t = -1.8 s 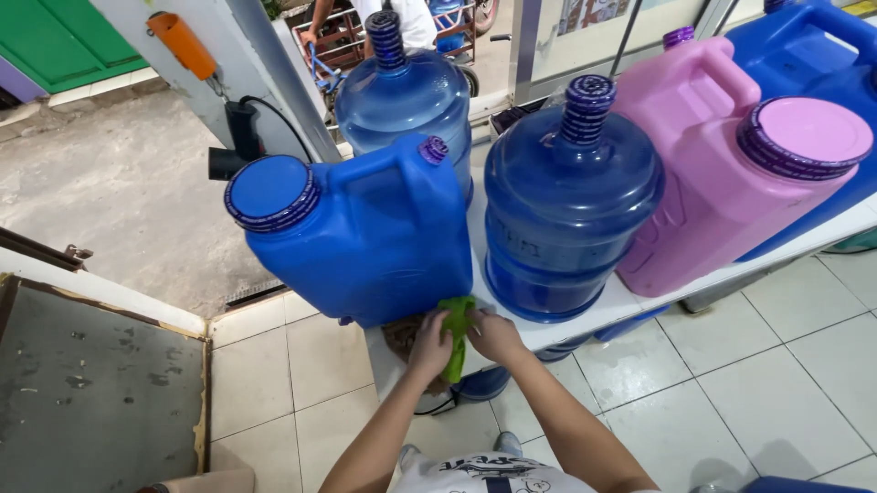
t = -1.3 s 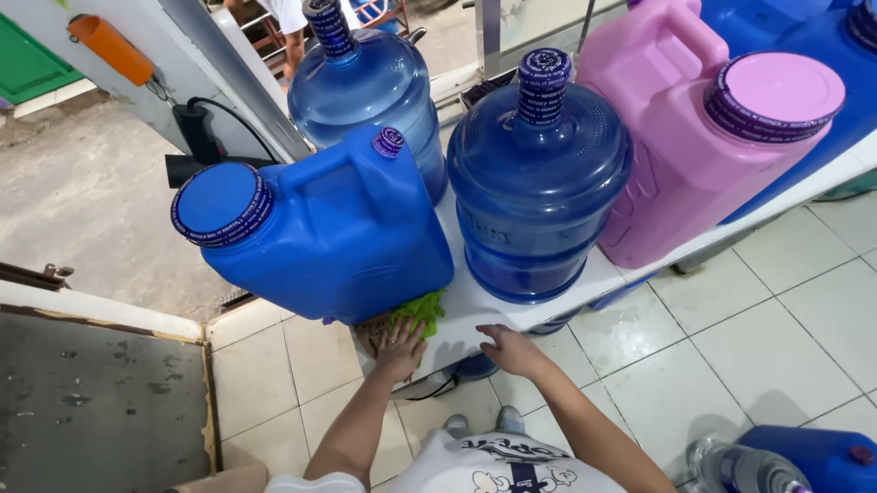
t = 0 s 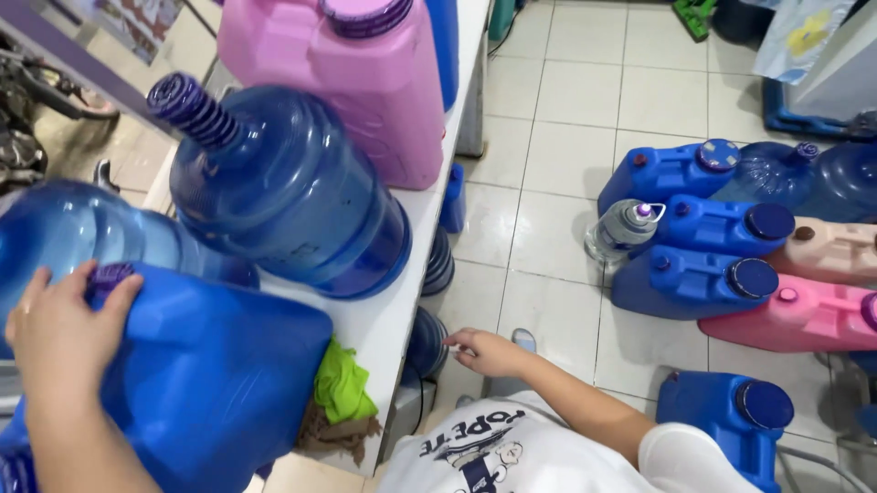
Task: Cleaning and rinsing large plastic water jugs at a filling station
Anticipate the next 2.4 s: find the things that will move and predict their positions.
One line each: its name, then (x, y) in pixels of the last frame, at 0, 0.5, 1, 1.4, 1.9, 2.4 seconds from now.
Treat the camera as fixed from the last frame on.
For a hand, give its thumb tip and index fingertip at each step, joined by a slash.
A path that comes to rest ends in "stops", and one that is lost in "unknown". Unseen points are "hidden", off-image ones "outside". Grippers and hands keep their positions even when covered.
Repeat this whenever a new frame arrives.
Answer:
left hand: (134, 279)/(90, 262) (413, 177)/(409, 166) outside outside outside outside
right hand: (460, 350)/(444, 340) (608, 252)/(600, 241) (609, 105)/(593, 100) (607, 15)/(597, 12) outside outside

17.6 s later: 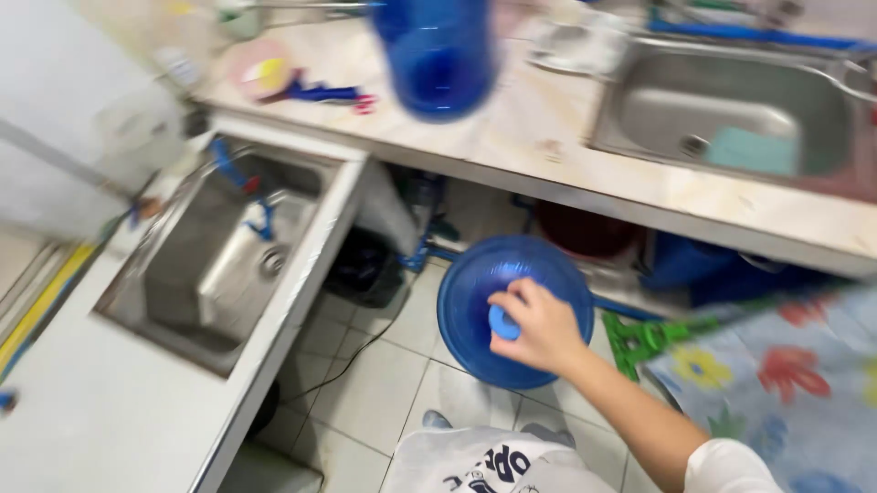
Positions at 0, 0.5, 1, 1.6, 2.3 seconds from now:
round blue water jug: (510, 310) (133, 185) (179, 234) (184, 242) (170, 229)
light blue jug cap: (503, 322) (166, 138) (131, 197) (138, 213) (148, 214)
right hand: (489, 335)/(493, 302) (153, 154)/(137, 114) (130, 211)/(117, 191) (136, 230)/(120, 202) (150, 233)/(145, 192)

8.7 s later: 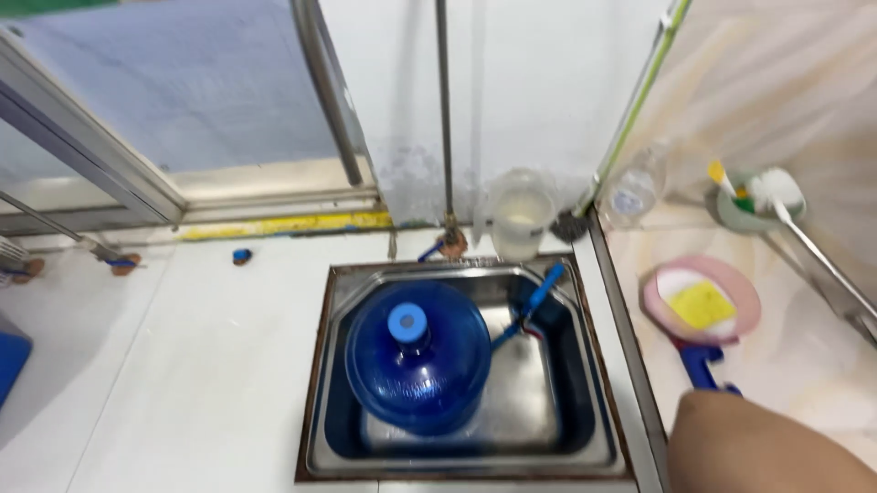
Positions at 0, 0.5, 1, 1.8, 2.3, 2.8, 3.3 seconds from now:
round blue water jug: (418, 359) (418, 359) (418, 359) (406, 343) (396, 350) (403, 346) (411, 346)
light blue jug cap: (407, 323) (407, 323) (407, 323) (407, 323) (382, 314) (380, 306) (342, 296)
dark blue cap opener tool: (703, 367) (703, 367) (703, 367) (689, 363) (405, 310) (518, 333) (691, 402)

